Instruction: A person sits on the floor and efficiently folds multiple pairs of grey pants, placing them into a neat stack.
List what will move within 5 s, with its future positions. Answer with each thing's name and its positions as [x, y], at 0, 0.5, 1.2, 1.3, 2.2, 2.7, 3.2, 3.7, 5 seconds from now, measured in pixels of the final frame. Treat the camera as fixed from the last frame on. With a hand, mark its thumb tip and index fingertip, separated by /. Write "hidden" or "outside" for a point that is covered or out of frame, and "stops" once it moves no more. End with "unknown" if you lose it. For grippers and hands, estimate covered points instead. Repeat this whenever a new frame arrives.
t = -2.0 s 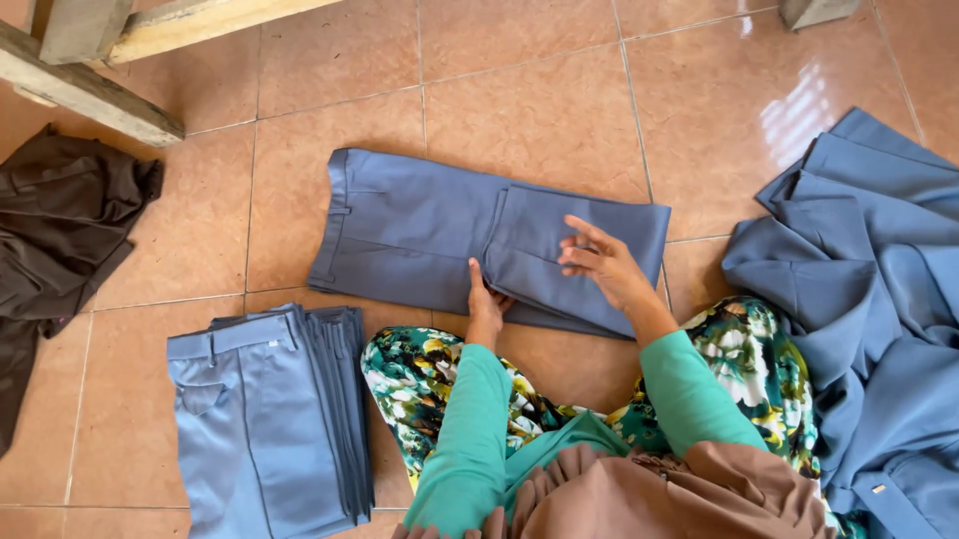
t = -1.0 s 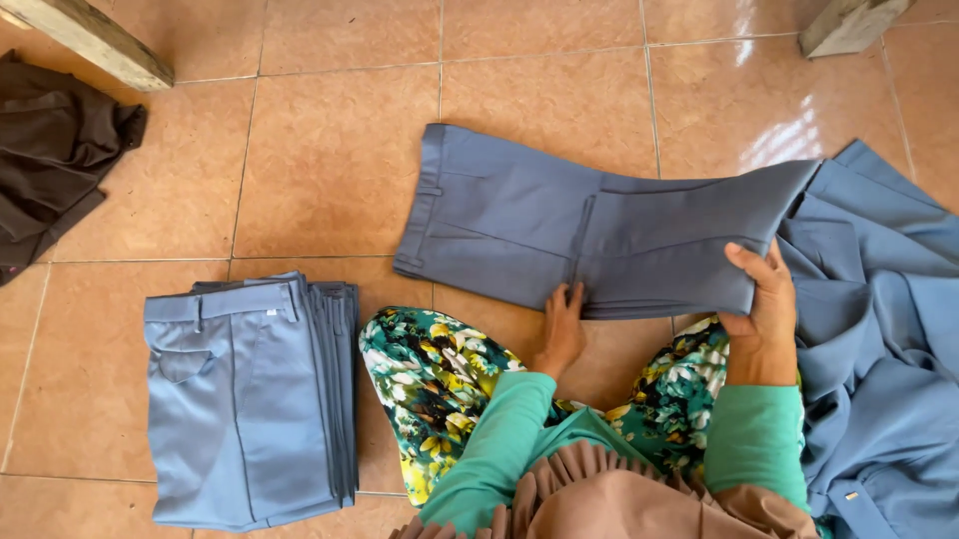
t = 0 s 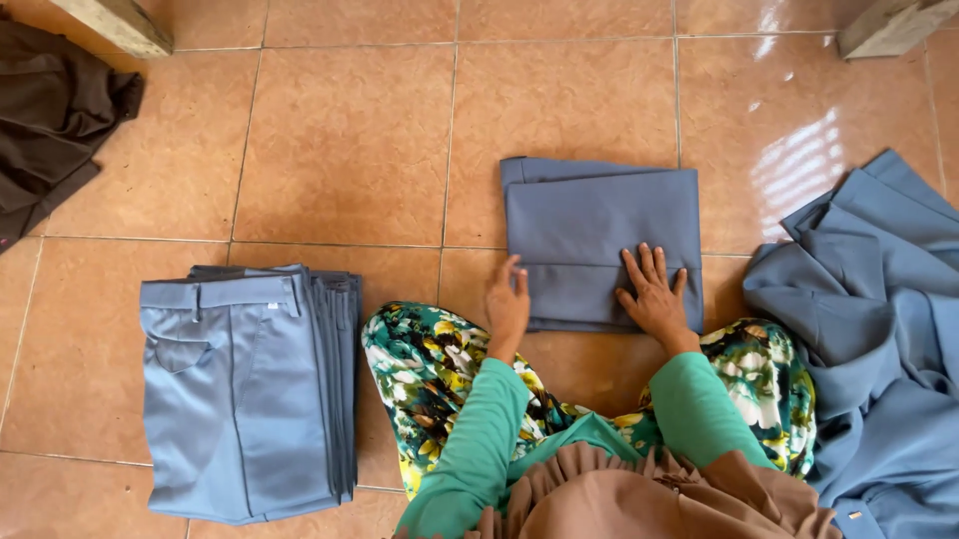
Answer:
grey-blue pants: [602, 244] [600, 250] [568, 227] [572, 200] [598, 263] [539, 252] [165, 391] [224, 369] [225, 398]
left hand: [529, 279]/[522, 264] [546, 285]/[524, 281] [544, 173]/[522, 143] [599, 161]/[577, 134] [586, 315]/[561, 307] [463, 283]/[461, 265] [179, 502]/[170, 483] [246, 478]/[213, 476] [388, 277]/[359, 251]
right hand: [618, 294]/[624, 253] [607, 344]/[625, 278] [614, 286]/[615, 286] [633, 273]/[632, 271] [678, 263]/[674, 265] [642, 187]/[642, 176] [273, 309]/[270, 279] [296, 305]/[296, 269] [405, 273]/[396, 233]

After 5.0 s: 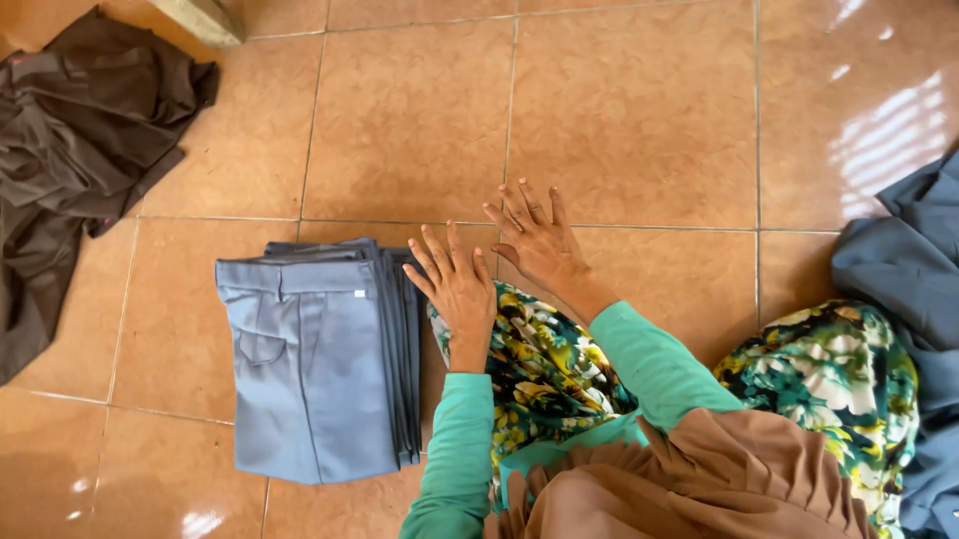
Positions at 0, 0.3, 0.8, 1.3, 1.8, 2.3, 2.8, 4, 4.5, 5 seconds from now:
left hand: [477, 248]/[451, 220] [558, 235]/[539, 202] [726, 249]/[720, 211] outside outside outside outside outside outside outside
right hand: [492, 245]/[487, 203] [573, 238]/[579, 195] [753, 255]/[786, 213] outside outside outside outside outside outside unknown

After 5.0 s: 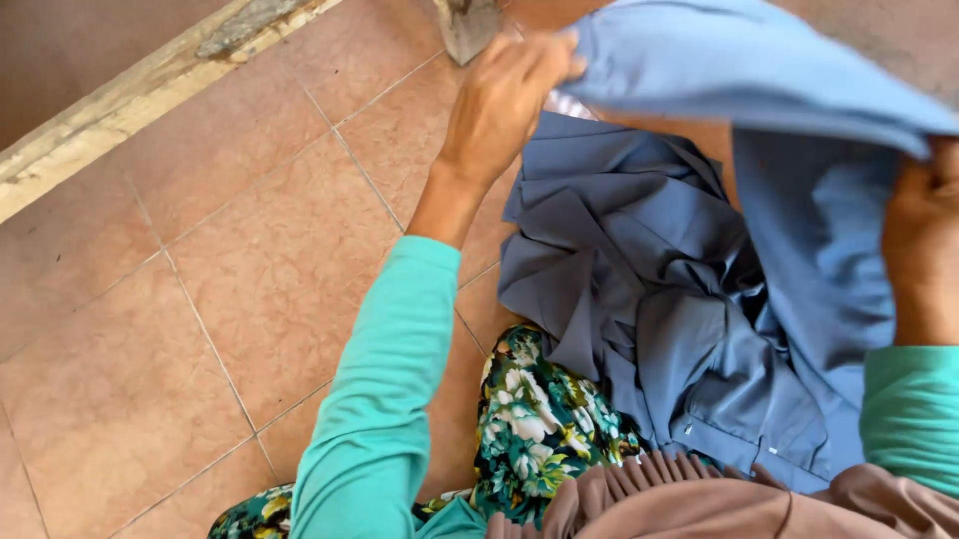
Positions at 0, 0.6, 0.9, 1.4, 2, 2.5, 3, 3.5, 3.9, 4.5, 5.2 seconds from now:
grey-blue pants: [802, 150] [580, 196] [485, 220] [372, 316] [334, 333] [287, 359] [246, 386] [204, 412] [141, 413] [225, 414] [166, 441]
left hand: [552, 87]/[572, 69] [392, 295]/[392, 301] [308, 342]/[310, 352] [201, 474]/[209, 483] [255, 401]/[311, 410] [146, 469]/[203, 460] [228, 437]/[293, 438] [174, 457]/[210, 422] [73, 463]/[112, 427] [184, 497]/[195, 518] [320, 414]/[262, 382]

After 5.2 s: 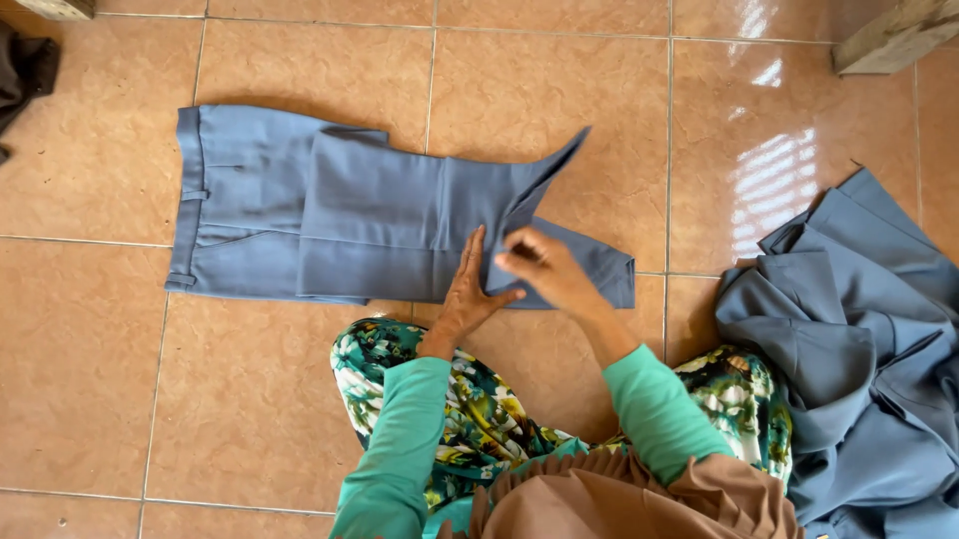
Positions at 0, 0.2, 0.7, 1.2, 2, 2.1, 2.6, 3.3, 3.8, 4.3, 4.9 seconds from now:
grey-blue pants: [397, 225] [399, 219] [373, 210] [365, 219] [380, 220] [381, 219] [388, 218] [412, 221] [412, 221] [412, 221] [422, 220]
left hand: [518, 299]/[481, 231] [474, 238]/[466, 260] [330, 238]/[353, 223] [579, 301]/[588, 267] [443, 288]/[446, 285] [442, 286]/[447, 282] [430, 287]/[439, 281] [548, 247]/[550, 224] [430, 190]/[409, 161] [423, 210]/[399, 188] [469, 247]/[460, 232]
right hand: [508, 256]/[511, 249] [559, 269]/[529, 252] [626, 244]/[617, 230] [656, 214]/[648, 236] [612, 258]/[639, 249] [611, 268]/[640, 252] [615, 275]/[643, 271] [569, 243]/[581, 215] [624, 225]/[649, 203] [627, 242]/[644, 216] [649, 257]/[670, 252]

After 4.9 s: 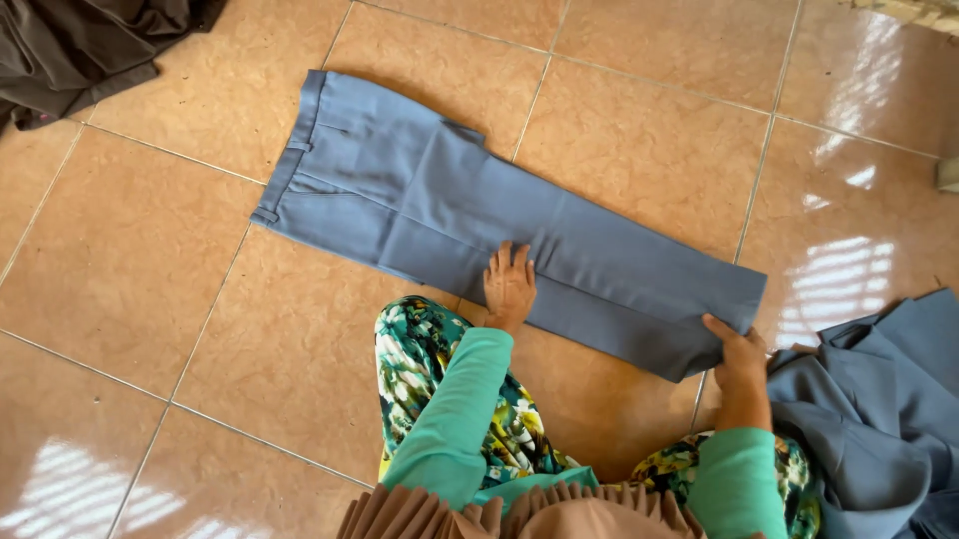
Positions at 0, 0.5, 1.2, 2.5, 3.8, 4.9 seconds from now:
grey-blue pants: [502, 225] [623, 284] [531, 254] [525, 254] [566, 262] [577, 280]
left hand: [533, 262]/[528, 246] [696, 354]/[695, 326] [536, 273]/[524, 250] [539, 314]/[525, 281] [491, 269]/[479, 249] [516, 310]/[506, 300]
right hand: [709, 316]/[731, 316] [909, 321]/[954, 287] [689, 295]/[696, 285] [688, 343]/[724, 331] [617, 309]/[628, 286] [595, 371]/[603, 323]

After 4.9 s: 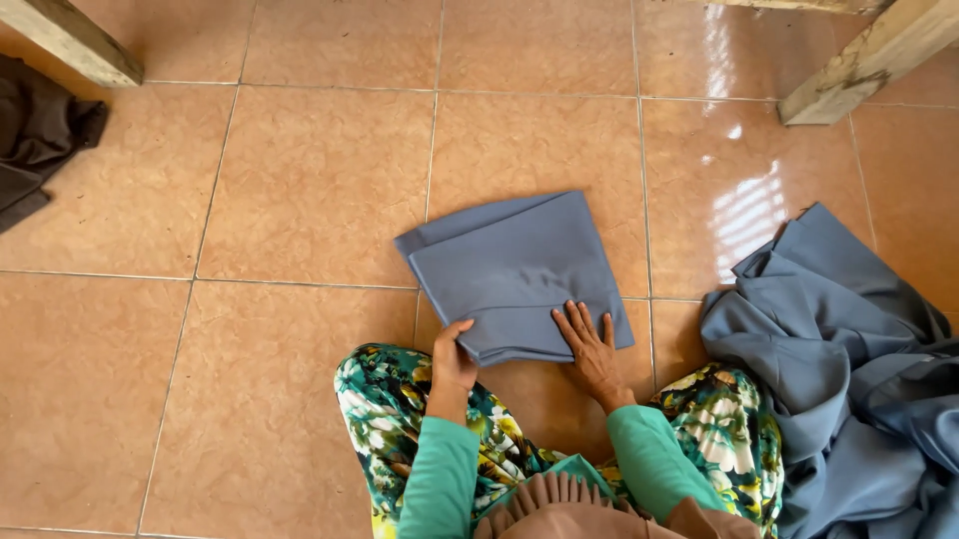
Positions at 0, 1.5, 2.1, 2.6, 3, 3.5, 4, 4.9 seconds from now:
grey-blue pants: [517, 277] [534, 247] [534, 246] [533, 271] [435, 287] [177, 393] [238, 387] [249, 404]
left hand: [471, 320]/[462, 315] [531, 315]/[509, 321] [527, 321]/[507, 324] [518, 332]/[502, 330] [378, 327]/[371, 302] [215, 482]/[188, 495] [296, 476]/[251, 501] [349, 308]/[311, 289]
right hand: [562, 358]/[555, 311] [579, 321]/[586, 316] [635, 291]/[654, 274] [618, 267]/[615, 274] [555, 205]/[562, 190] [289, 285]/[288, 256] [335, 310]/[325, 288] [368, 309]/[355, 268]

